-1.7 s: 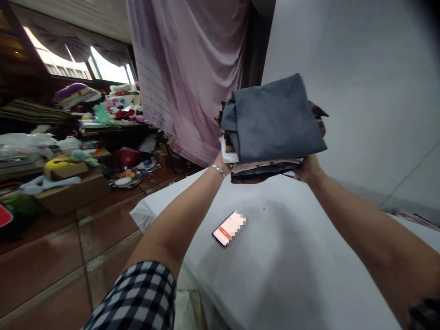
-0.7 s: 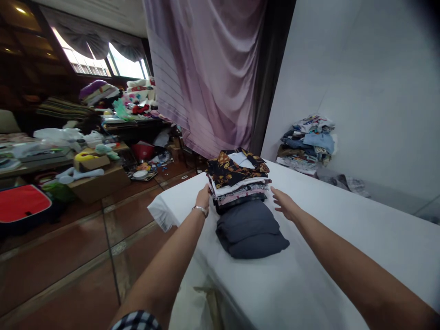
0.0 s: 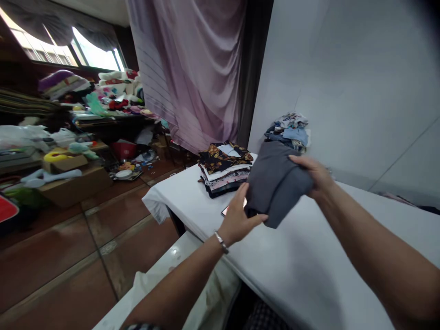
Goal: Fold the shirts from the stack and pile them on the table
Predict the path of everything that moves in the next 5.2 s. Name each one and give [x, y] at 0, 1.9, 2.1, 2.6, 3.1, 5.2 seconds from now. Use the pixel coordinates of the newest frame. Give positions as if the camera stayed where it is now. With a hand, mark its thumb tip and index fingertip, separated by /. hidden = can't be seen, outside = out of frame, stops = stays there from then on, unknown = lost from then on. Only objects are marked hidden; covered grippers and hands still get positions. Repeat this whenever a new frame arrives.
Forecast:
grey long-sleeved top: [277, 182] [329, 273] [320, 272] [323, 268] [354, 263] outside
left hand: [264, 216]/[249, 184] [260, 228]/[256, 217] [263, 232]/[256, 218] [282, 209]/[276, 194] [349, 221]/[343, 199] [337, 119]/[327, 122]
right hand: [287, 158]/[282, 158] outside outside [373, 288]/[361, 268] [411, 278]/[415, 234] outside

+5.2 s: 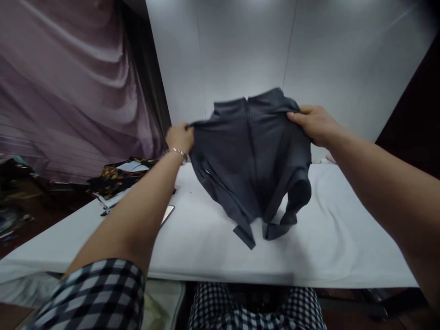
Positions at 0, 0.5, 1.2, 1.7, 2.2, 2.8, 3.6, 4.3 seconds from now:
grey long-sleeved top: [253, 156] [231, 136] [266, 200] [265, 199] [266, 205] [262, 206] [257, 216] [260, 209]
right hand: [287, 114]/[283, 114] [279, 79]/[266, 84] [317, 214]/[319, 209] [264, 265]/[253, 254] [404, 250]/[396, 248] unknown

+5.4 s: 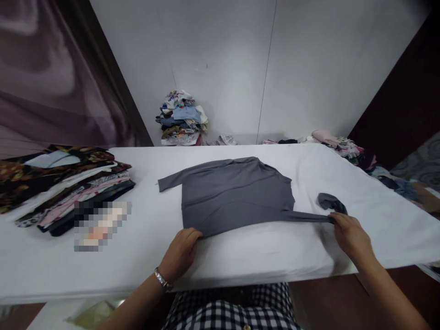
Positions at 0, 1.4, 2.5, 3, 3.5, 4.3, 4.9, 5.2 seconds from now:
grey long-sleeved top: [237, 195] [229, 185] stops
left hand: [191, 241]/[202, 238] [188, 208]/[191, 197] [198, 199]/[197, 191] [204, 209]/[202, 198] [224, 200]/[225, 195] [195, 195]/[194, 187] [198, 172]/[199, 175] [190, 165]/[188, 168]
right hand: [336, 222]/[327, 214] [286, 180]/[284, 180] [261, 181]/[259, 174] [277, 183]/[277, 176] [292, 162]/[288, 159] [272, 178]/[269, 172] [277, 178]/[272, 176] [278, 180]/[272, 178]

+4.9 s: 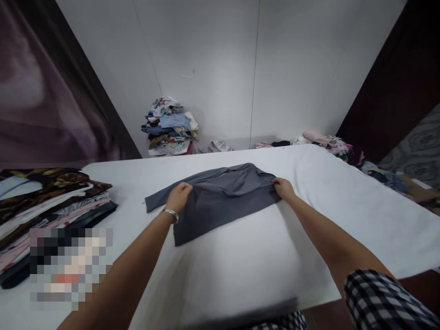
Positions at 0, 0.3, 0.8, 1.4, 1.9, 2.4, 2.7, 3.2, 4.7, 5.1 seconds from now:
grey long-sleeved top: [223, 198] [224, 198] [225, 197] [227, 197] [227, 196] [223, 195] [227, 198] [225, 217] [229, 216] [229, 215]
left hand: [191, 187]/[193, 190] [181, 180]/[179, 184] [191, 223]/[186, 219] [191, 227]/[194, 230] [196, 233]/[196, 232] [186, 233]/[198, 226] [178, 237]/[192, 235] [180, 273]/[193, 253] [154, 195]/[155, 192] unknown
right hand: [277, 185]/[271, 183] [278, 187]/[272, 186] [274, 196]/[266, 189] [281, 193]/[275, 193] [284, 194]/[276, 192] [279, 186]/[287, 181] [287, 191]/[284, 185] [276, 202]/[273, 189] [251, 220]/[250, 206] [250, 214]/[249, 200]

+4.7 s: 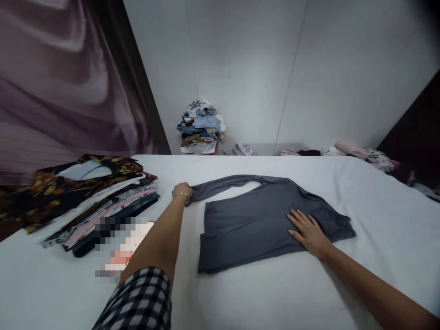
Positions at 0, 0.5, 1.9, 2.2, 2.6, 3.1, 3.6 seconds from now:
grey long-sleeved top: [265, 223] [264, 222] [270, 224] [272, 223] stops
right hand: [290, 231]/[287, 216] [290, 225]/[287, 209] [303, 121]/[292, 124] [347, 75]/[333, 80] [348, 76]/[337, 80] [351, 70]/[341, 70] [356, 67]/[347, 67]

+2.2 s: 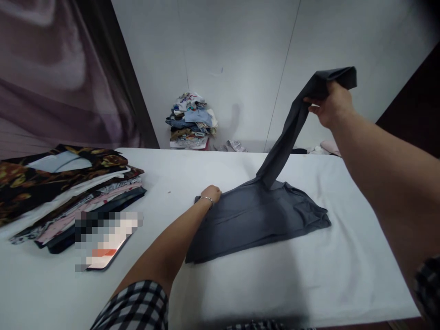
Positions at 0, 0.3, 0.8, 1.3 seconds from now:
left hand: [221, 192]/[221, 197] [227, 202]/[223, 202] [217, 195]/[212, 198] [204, 197]/[205, 195]
right hand: [328, 79]/[317, 83] [330, 80]/[321, 83] [332, 74]/[324, 74] [337, 72]/[329, 71]

